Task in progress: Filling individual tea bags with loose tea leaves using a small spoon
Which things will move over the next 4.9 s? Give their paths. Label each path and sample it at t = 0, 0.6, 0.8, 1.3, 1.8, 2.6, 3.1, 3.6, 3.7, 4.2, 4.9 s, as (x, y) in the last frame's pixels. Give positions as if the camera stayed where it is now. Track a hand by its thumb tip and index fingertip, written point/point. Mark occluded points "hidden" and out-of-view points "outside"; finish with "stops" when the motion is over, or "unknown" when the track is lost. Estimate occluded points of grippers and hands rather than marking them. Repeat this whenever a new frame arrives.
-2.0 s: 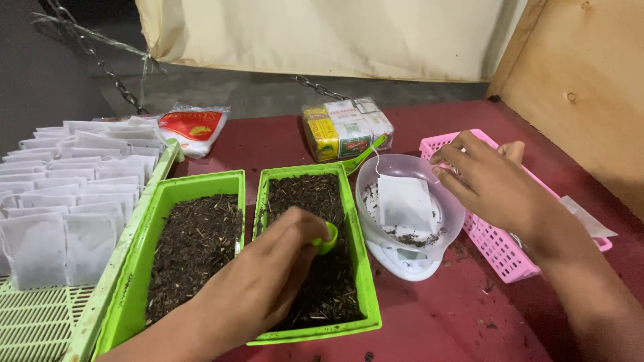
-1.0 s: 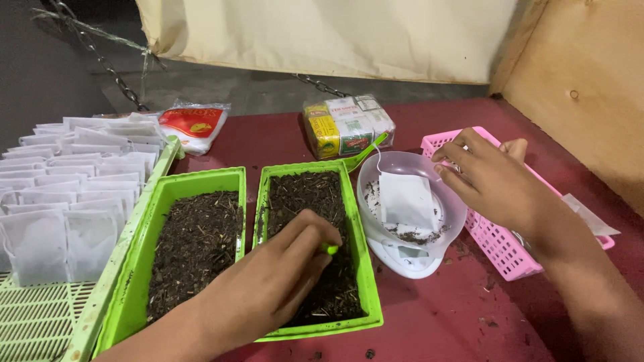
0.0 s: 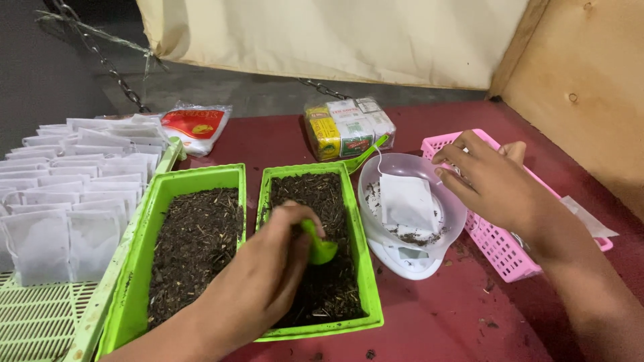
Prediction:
green plastic spoon: (316, 242) (312, 243) (308, 231) (316, 248) (313, 241) (336, 265) (348, 283) (332, 267) stops
filled white tea bag: (406, 203) (406, 203) (406, 203) (406, 203) (406, 203) (406, 203) (398, 203) (388, 201) (376, 202) outside outside
left hand: (306, 243)/(315, 232) (295, 221)/(300, 210) (290, 221)/(296, 208) (299, 233)/(305, 217) (304, 232)/(308, 216) (335, 285)/(339, 267) (338, 301)/(330, 294) (159, 223)/(168, 205) (87, 222)/(108, 195) (8, 248)/(21, 229) outside
right hand: (442, 173)/(436, 169) (441, 173)/(436, 171) (438, 174)/(436, 170) (439, 173)/(438, 170) (440, 173)/(436, 169) (436, 187)/(430, 172) (414, 211)/(403, 185) (408, 198)/(405, 183) (389, 196)/(384, 185) (40, 224)/(14, 224) outside

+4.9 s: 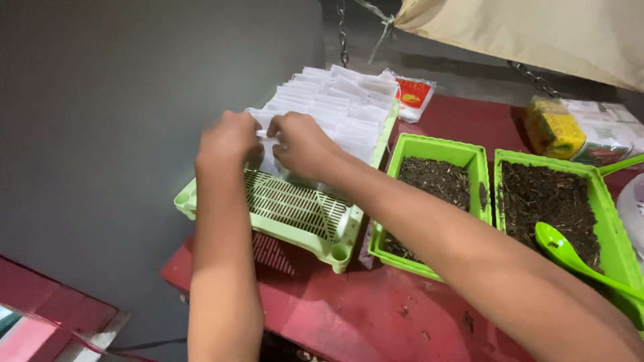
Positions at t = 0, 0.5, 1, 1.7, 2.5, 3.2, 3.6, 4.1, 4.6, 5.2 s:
filled white tea bag: (266, 149) (262, 145) hidden hidden (357, 156) stops
empty white tea bag: hidden hidden hidden hidden (628, 220) outside (643, 245) (638, 263) (633, 275) (576, 238)
left hand: (246, 164)/(255, 152) (255, 138)/(253, 136) (418, 114)/(418, 81) outside outside/(625, 222) outside outside outside (630, 315)/outside (567, 262)/(609, 192)
right hand: (281, 148)/(271, 137) (457, 86)/(447, 81) outside outside outside outside outside outside outside (629, 293)/outside

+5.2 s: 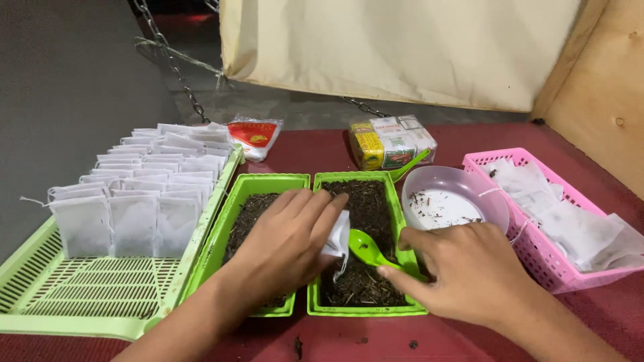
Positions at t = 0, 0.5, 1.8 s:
green plastic spoon: (380, 260) (389, 241) (373, 241)
empty white tea bag: (337, 237) (337, 227) (321, 212)
left hand: (341, 259)/(344, 196) (343, 252)/(346, 192) (329, 235)/(323, 180)
right hand: (384, 270)/(405, 251) (405, 253)/(403, 234) (405, 233)/(407, 233)

